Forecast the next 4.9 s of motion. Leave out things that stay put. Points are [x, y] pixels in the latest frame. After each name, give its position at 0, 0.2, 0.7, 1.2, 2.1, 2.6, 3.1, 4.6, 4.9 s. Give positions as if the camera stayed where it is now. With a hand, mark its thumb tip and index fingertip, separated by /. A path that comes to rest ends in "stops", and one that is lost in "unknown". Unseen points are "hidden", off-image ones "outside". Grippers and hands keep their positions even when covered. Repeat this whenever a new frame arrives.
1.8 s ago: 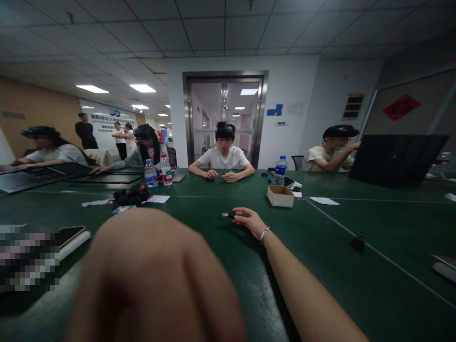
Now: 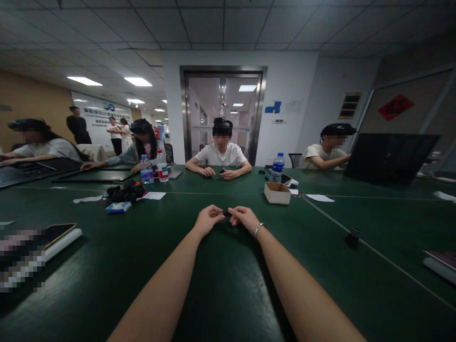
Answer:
left hand: [225, 217]/[222, 213] [227, 219]/[222, 215] [226, 218]/[222, 214] [227, 218]/[223, 214] [226, 218]/[223, 214] [223, 212]/[221, 215] [224, 212]/[222, 214] [222, 213]/[219, 205] [224, 214]/[221, 206]

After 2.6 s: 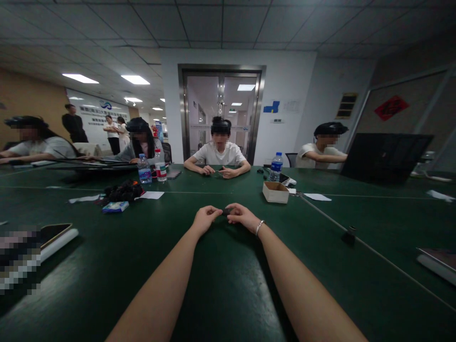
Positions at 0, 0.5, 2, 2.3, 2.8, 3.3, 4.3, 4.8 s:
left hand: [222, 212]/[220, 214] [223, 211]/[221, 213] [222, 212]/[218, 204] [223, 214]/[220, 205] [224, 215]/[224, 212] [222, 213]/[224, 208] [220, 207]/[220, 200] [220, 208]/[220, 210]

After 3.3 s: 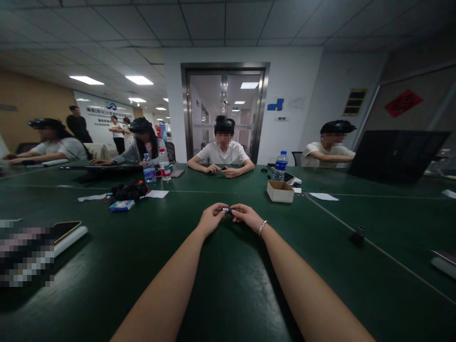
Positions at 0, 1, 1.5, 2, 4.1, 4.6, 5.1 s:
small black USB flash drive: [229, 210] [226, 209] [225, 213] [224, 212] [222, 209] stops
left hand: [225, 212]/[227, 207] [224, 206]/[223, 199] [223, 207]/[224, 209] [222, 206]/[221, 206] unknown
right hand: [230, 212]/[229, 209] [226, 216]/[230, 212] [223, 220]/[227, 214] [221, 219]/[224, 213] [221, 215]/[221, 208] [222, 205]/[223, 206] [218, 212]/[223, 206]

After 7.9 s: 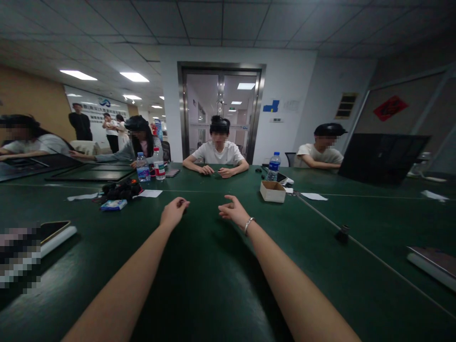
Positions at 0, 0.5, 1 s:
small black USB flash drive: [182, 203] [104, 219] [101, 219]
left hand: [190, 203]/[188, 204] [114, 217]/[108, 221] [115, 215]/[104, 219]
right hand: [220, 207]/[225, 198] [324, 208]/[325, 206] [336, 224]/[343, 217]

